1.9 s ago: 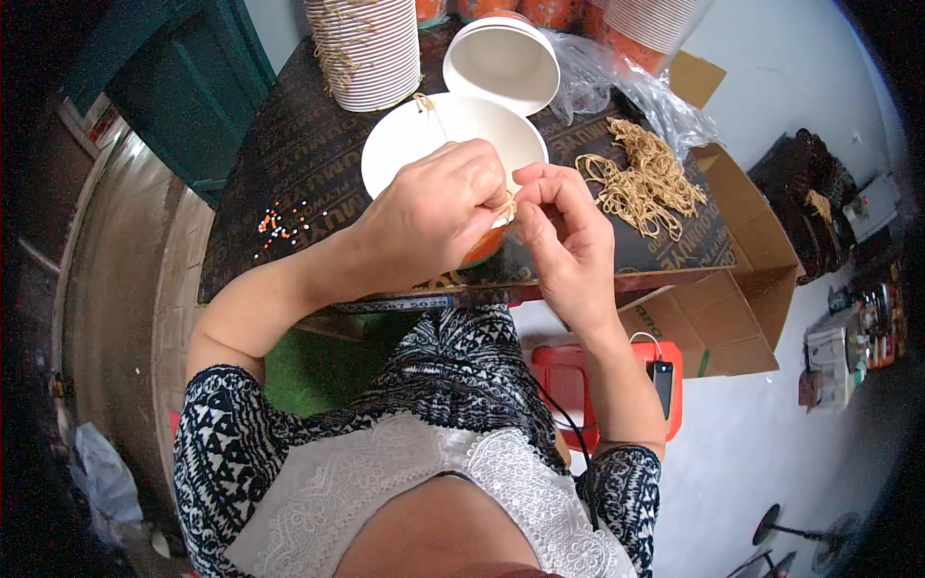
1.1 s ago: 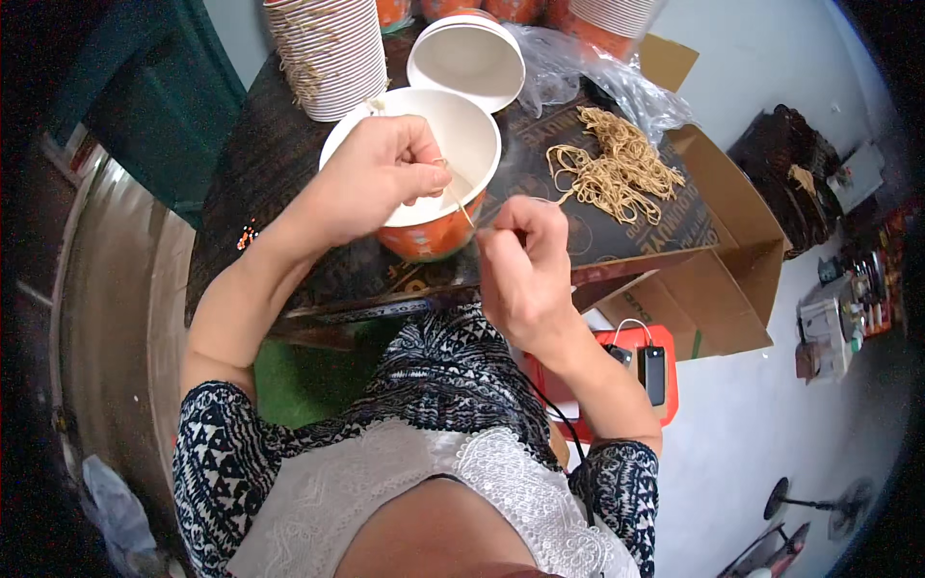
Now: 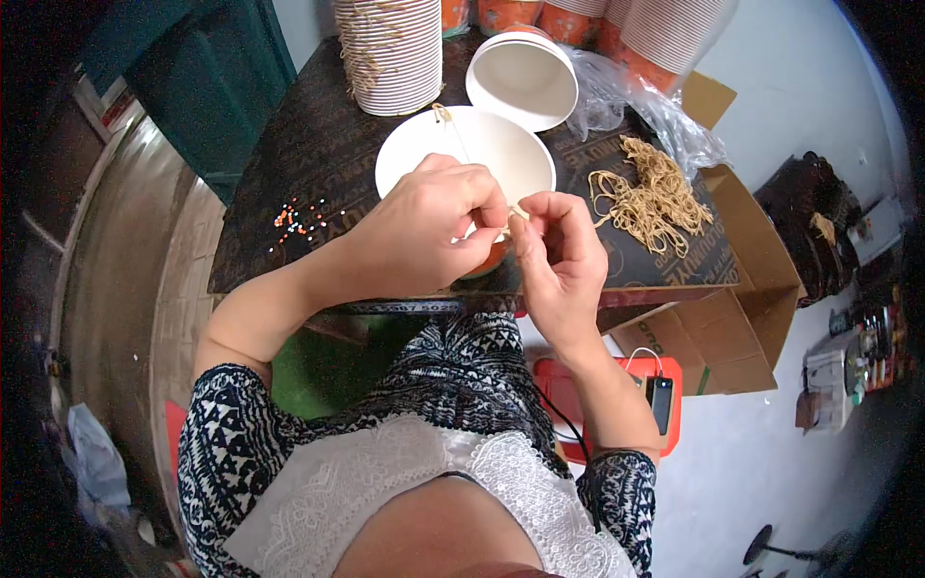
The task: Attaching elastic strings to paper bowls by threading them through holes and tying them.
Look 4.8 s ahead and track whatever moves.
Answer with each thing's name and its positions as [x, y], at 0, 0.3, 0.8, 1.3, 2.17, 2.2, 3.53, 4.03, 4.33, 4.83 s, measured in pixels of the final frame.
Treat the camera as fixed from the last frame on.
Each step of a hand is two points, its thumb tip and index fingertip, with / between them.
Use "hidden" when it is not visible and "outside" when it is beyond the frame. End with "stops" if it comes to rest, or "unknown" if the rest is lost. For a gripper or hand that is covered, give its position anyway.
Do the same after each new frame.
orange and white paper bowl: [465, 176] [465, 177] [475, 179] [479, 180] [277, 95] [272, 80] hidden hidden hidden hidden
tan elastic string: [516, 214] [507, 224] [506, 222] [548, 208] hidden hidden hidden hidden hidden hidden
left hand: [482, 228]/[483, 224] [484, 228]/[487, 221] [488, 232]/[488, 225] [463, 230]/[463, 231] [261, 47]/[246, 52] [253, 30]/[241, 35] unknown
right hand: [515, 224]/[522, 219] [510, 242]/[516, 235] [515, 241]/[516, 240] [553, 249]/[558, 254] [567, 249]/[567, 230] [567, 247]/[566, 230] [620, 457]/[638, 459] [605, 446]/[634, 452] [603, 441]/[631, 448] [604, 437]/[628, 448]

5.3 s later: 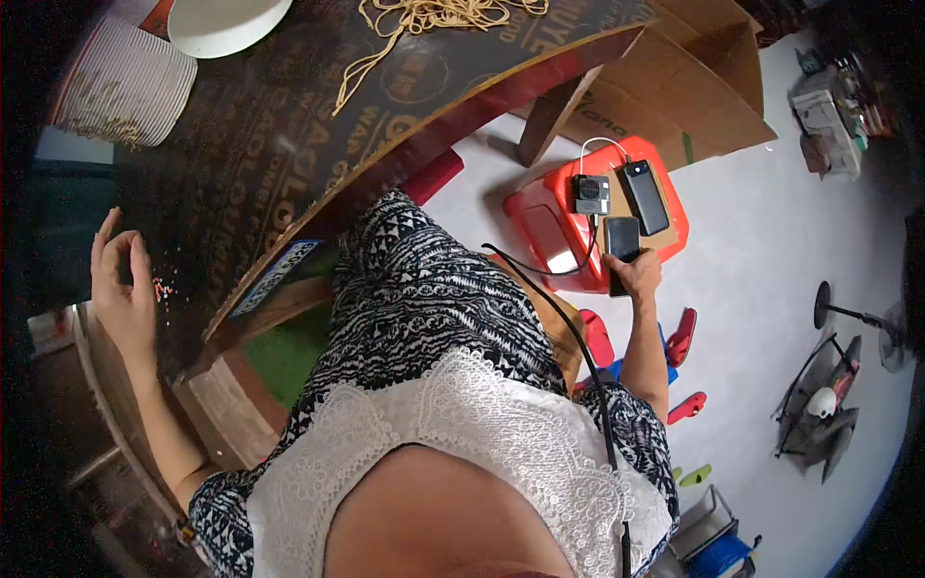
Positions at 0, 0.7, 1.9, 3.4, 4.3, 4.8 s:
orange and white paper bowl: [227, 20] [227, 20] [227, 20] outside [216, 62] [212, 118]
left hand: [129, 239]/[126, 227] [161, 236]/[162, 231] [221, 263]/[225, 261] [242, 42]/[234, 46] [171, 101]/[171, 84] [158, 112]/[170, 94]
right hand: [607, 258]/[640, 257] [648, 240]/[651, 248] [625, 124]/[616, 107] outside outside/[286, 38] [310, 19]/[310, 31]

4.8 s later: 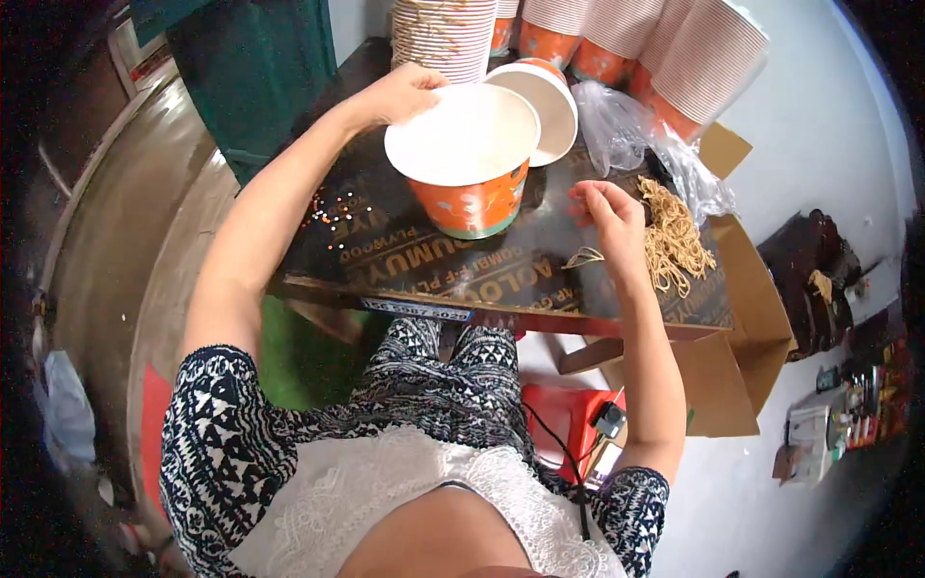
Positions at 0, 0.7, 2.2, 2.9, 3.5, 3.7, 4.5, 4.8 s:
orange and white paper bowl: [464, 159] [486, 177] [493, 182] [481, 167] [479, 161] [473, 171] stops
left hand: [440, 102]/[455, 102] [450, 155]/[445, 162] [446, 134]/[438, 128] [464, 218]/[450, 207] [463, 220]/[457, 216] [402, 207]/[398, 209] [384, 220]/[386, 185] [562, 287]/[567, 266]
right hand: [588, 186]/[574, 189] [532, 206]/[536, 195] [503, 225]/[503, 218] [477, 218]/[474, 210] [479, 212]/[472, 198] [525, 205]/[502, 172] [586, 265]/[588, 263] [590, 271]/[596, 273]

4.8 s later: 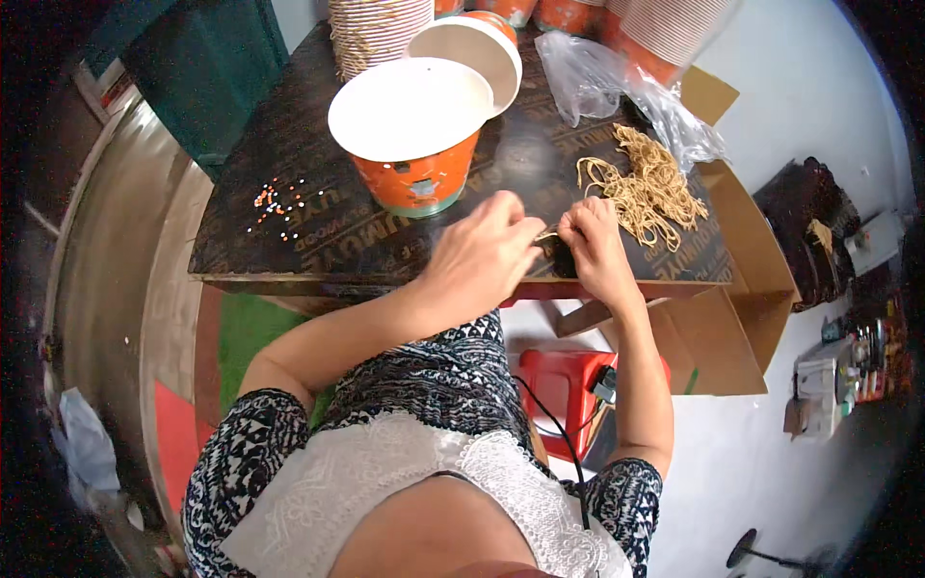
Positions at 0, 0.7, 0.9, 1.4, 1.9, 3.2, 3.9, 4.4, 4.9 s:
orange and white paper bowl: [412, 136] [412, 136] [412, 136] [412, 136] [422, 143] [456, 177] stops
tan elastic string: [551, 234] [515, 230] [336, 342] [453, 289] [462, 300] [513, 229] [513, 250] [508, 221] [505, 213]
left hand: [530, 251]/[533, 228] [412, 268]/[391, 284] [175, 360]/[174, 362] [440, 308]/[419, 294] [374, 169]/[382, 139] [489, 207]/[507, 182] [507, 249]/[483, 245] [485, 189]/[488, 191] [488, 212]/[503, 205]
right hand: [566, 230]/[571, 231] [601, 203]/[600, 202] [604, 195]/[602, 194] [457, 270]/[431, 275] [471, 259]/[466, 270] [531, 225]/[519, 237] [515, 256]/[512, 256] [512, 229]/[514, 237] [504, 219]/[506, 226]

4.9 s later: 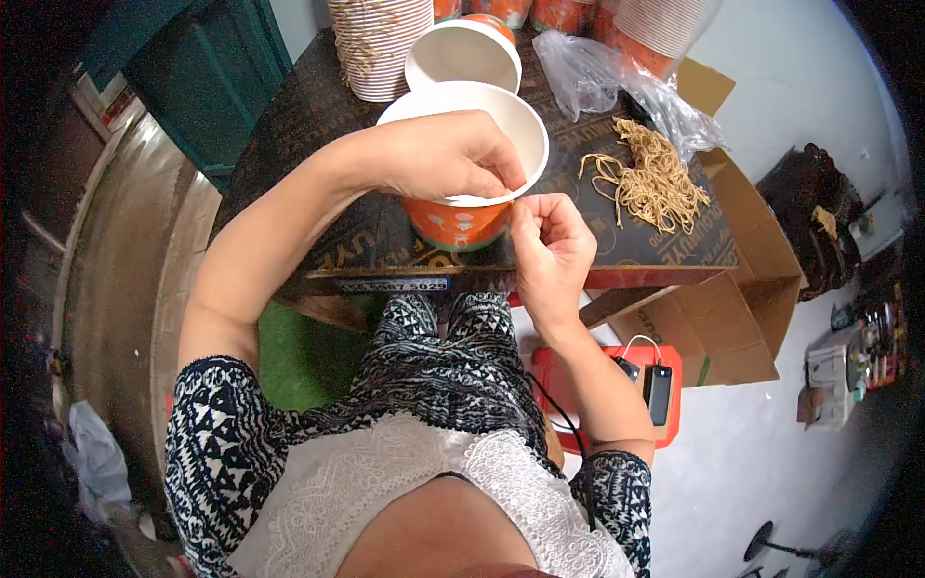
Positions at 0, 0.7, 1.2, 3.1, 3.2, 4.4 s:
tan elastic string: [513, 201] [503, 197] [536, 230] [517, 176] stops
left hand: [497, 199]/[510, 193] [502, 165]/[492, 173] [514, 189]/[521, 181] [494, 172]/[493, 162] [494, 173]/[494, 163] [501, 169]/[498, 164]
right hand: [512, 207]/[514, 215] [512, 207]/[510, 216] [571, 181]/[558, 175] [515, 186]/[511, 169] [512, 187]/[510, 172] [520, 194]/[524, 174]

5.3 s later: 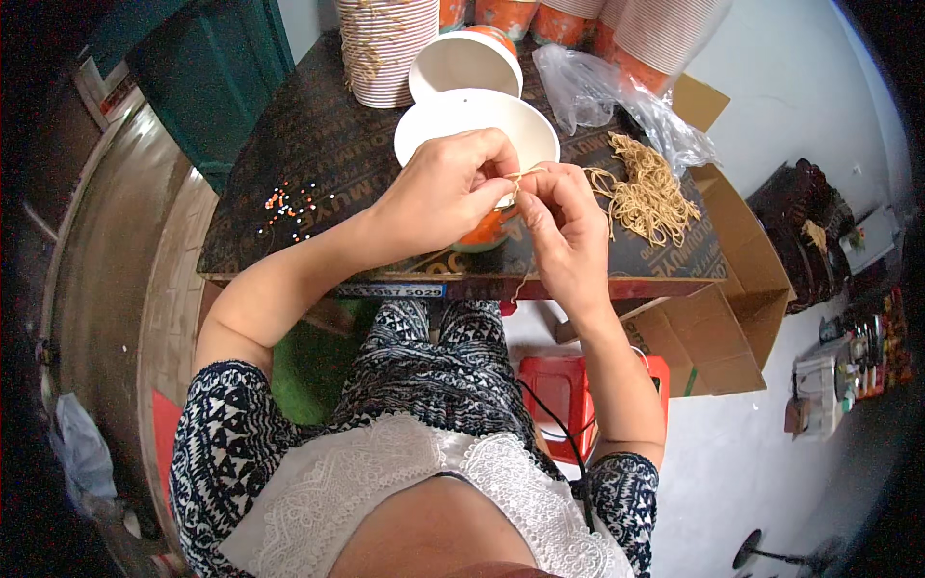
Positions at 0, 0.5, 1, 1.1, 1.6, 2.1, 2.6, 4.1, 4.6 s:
orange and white paper bowl: [477, 162] [476, 162] [492, 163] [493, 163] [487, 162] [485, 164] [486, 165] [456, 158] [456, 158]
tan elastic string: [519, 185] [512, 188] [532, 195] [530, 198] [533, 200] [532, 206] [540, 230] [555, 202] [529, 176]
left hand: [507, 184]/[506, 176] [497, 172]/[498, 171] [506, 178]/[504, 174] [510, 182]/[505, 179] [520, 201]/[515, 193] [517, 198]/[516, 193] [496, 163]/[493, 170] [495, 272]/[490, 275] [478, 249]/[468, 247]
right hand: [525, 200]/[523, 190] [515, 228]/[517, 220] [546, 201]/[545, 196] [546, 196]/[542, 198] [536, 192]/[525, 202] [546, 205]/[529, 212] [566, 263]/[568, 258] [577, 231]/[580, 199] [500, 262]/[502, 257]

